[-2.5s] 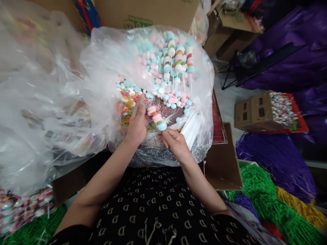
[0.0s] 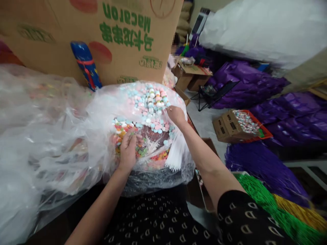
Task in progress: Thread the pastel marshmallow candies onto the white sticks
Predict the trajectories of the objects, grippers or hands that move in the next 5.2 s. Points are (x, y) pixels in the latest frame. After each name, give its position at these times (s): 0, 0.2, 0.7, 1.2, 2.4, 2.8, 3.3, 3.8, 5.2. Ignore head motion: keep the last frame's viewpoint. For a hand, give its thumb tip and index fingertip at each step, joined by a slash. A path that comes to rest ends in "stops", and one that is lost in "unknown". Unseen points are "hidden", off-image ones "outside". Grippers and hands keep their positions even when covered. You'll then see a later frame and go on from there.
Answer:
white stick: hidden hidden hidden hidden (147, 152) (159, 148) (159, 143) (160, 144) (161, 146)
left hand: (137, 135)/(135, 130) (138, 135)/(138, 132) (139, 137)/(140, 135) (141, 137)/(142, 136) (145, 138)/(144, 143) (132, 141)/(135, 139) (131, 143)/(133, 142) (130, 140)/(130, 141) (142, 127)/(138, 127)
right hand: (168, 109)/(168, 110) (173, 125)/(170, 123) (173, 148)/(169, 150) (174, 145)/(170, 145) (146, 154)/(143, 162) (159, 149)/(154, 156) (160, 150)/(156, 154) (160, 151)/(156, 155) (163, 151)/(156, 158)

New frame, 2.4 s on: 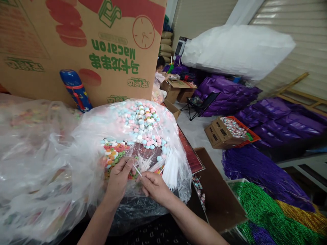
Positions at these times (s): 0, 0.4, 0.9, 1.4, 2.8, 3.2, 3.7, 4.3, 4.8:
white stick: (138, 172) (151, 166) (152, 160) (152, 161) (154, 164) (148, 155) stops
blue marshmallow: hidden hidden hidden hidden hidden (140, 152) (145, 161) (143, 165) (143, 163)
left hand: (135, 158)/(135, 162) (123, 161)/(126, 159) (122, 163)/(125, 162) (122, 160)/(122, 160) (134, 143)/(131, 144) (137, 153)/(139, 150) (141, 163)/(143, 158) (140, 165)/(143, 160) (144, 167)/(144, 161)
right hand: (137, 176)/(135, 184) (151, 168)/(147, 175) (152, 169)/(149, 173) (153, 170)/(149, 174) (156, 170)/(149, 177) (147, 161)/(143, 163) (145, 161)/(145, 165) (142, 165)/(145, 164) (142, 165)/(144, 164)

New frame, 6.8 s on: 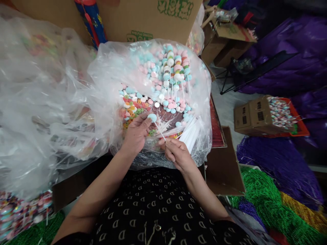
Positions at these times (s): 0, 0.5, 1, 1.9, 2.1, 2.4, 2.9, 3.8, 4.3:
white stick: (161, 132) (160, 133) (163, 136) (167, 137) (170, 123) (171, 124) (167, 127) (168, 127) (165, 130)
blue marshmallow: (152, 118) (152, 119) (156, 124) (167, 133) (172, 129) (173, 129) (168, 130) (169, 130) (166, 133)
left hand: (153, 117)/(152, 114) (154, 121)/(152, 116) (157, 127)/(156, 122) (165, 134)/(170, 131) (159, 127)/(164, 123) (147, 119)/(151, 119) (150, 120)/(152, 121) (151, 123)/(151, 123) (149, 124)/(151, 127)
right hand: (165, 141)/(160, 147) (164, 142)/(157, 145) (166, 141)/(160, 146) (166, 137)/(165, 145) (171, 133)/(168, 138) (174, 133)/(169, 138) (168, 135)/(163, 140) stops

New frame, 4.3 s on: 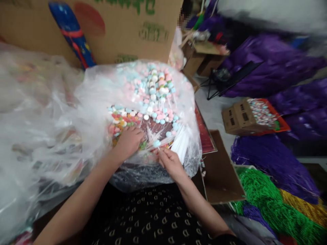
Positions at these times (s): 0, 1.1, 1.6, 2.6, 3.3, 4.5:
white stick: (155, 141) (151, 140) (148, 140) (148, 140) stops
blue marshmallow: (157, 144) (153, 143) (152, 145) (152, 145) (152, 148) (150, 147)
orange and green gummy rings: hidden hidden (138, 128) (139, 128) (142, 135) (140, 133)
left hand: (141, 136)/(142, 138) (140, 131)/(140, 130) (140, 125)/(136, 125) (140, 129)/(140, 127) (139, 134)/(143, 131) (139, 132)/(139, 129)
right hand: (159, 147)/(154, 153) (153, 148)/(152, 156) (153, 151)/(150, 157) (153, 152)/(149, 158) (152, 153)/(147, 161) (152, 153)/(147, 160)

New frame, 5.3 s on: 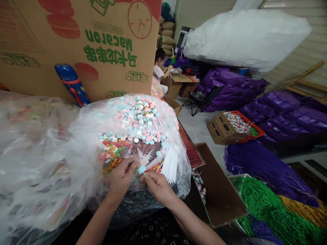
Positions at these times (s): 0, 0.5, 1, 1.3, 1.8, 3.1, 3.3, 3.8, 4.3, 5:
white stick: (143, 172) (147, 156) (147, 155) (147, 156) (148, 157) (147, 161) (147, 162) (144, 156) (147, 156) (149, 158)
blue marshmallow: (142, 169) (151, 162) (151, 161) (150, 162) (151, 162) (149, 165) (149, 166) (146, 161) (145, 152) (148, 153)
orange and green gummy rings: (138, 165) (149, 159) (149, 157) (148, 158) (148, 158) (147, 162) (147, 162) (144, 158) (144, 149) (146, 150)
white marshmallow: hidden hidden hidden hidden hidden (118, 148) (117, 149) (125, 154) (132, 158) (145, 164)
left hand: (135, 162)/(137, 160) (124, 157)/(128, 153) (129, 158)/(129, 158) (134, 158)/(135, 158) (115, 151)/(117, 149) (115, 148)/(113, 150) (114, 148)/(113, 150) (119, 153)/(121, 155) unknown
right hand: (142, 175)/(142, 186) (150, 169)/(147, 173) (151, 167)/(148, 171) (149, 168)/(146, 172) (151, 168)/(147, 173) (150, 170)/(145, 178) (151, 171)/(145, 178) (147, 168)/(143, 175) (142, 162)/(140, 159) (144, 163)/(145, 166)

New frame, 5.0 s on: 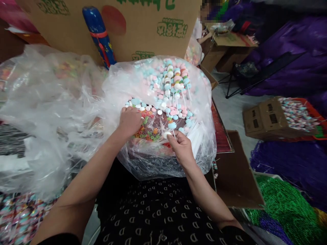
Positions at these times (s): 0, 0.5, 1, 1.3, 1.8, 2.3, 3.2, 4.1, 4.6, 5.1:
white stick: (173, 130) (173, 130) (174, 131) (173, 131) (171, 128) (171, 132) (160, 137) (162, 139) (163, 143) (160, 142)
blue marshmallow: (172, 125) (171, 126) (173, 126) (173, 125) (171, 125) (171, 127) (164, 142) (164, 141) (161, 140) (157, 137)
orange and green gummy rings: (171, 121) (170, 122) (172, 121) (171, 121) (169, 119) (169, 123) (161, 138) (161, 138) (159, 135) (155, 134)
white marshmallow: (167, 135) (167, 134) (168, 134) (168, 133) (165, 131) (164, 135) (153, 125) (154, 129) (156, 131) (153, 129)
left hand: (142, 118)/(139, 120) (141, 119)/(140, 121) (140, 120)/(140, 122) (140, 120)/(141, 120) (166, 133)/(165, 129) (167, 137)/(166, 132) (154, 124)/(156, 120) (157, 129)/(158, 124) (157, 131)/(160, 126) (150, 122)/(153, 118)
right hand: (167, 134)/(167, 137) (167, 134)/(166, 135) (167, 135)/(167, 136) (167, 135)/(167, 135) (168, 130)/(166, 134) (167, 134)/(164, 136) (164, 148)/(160, 153) (165, 147)/(158, 151) (160, 145)/(157, 153) (162, 147)/(157, 150)

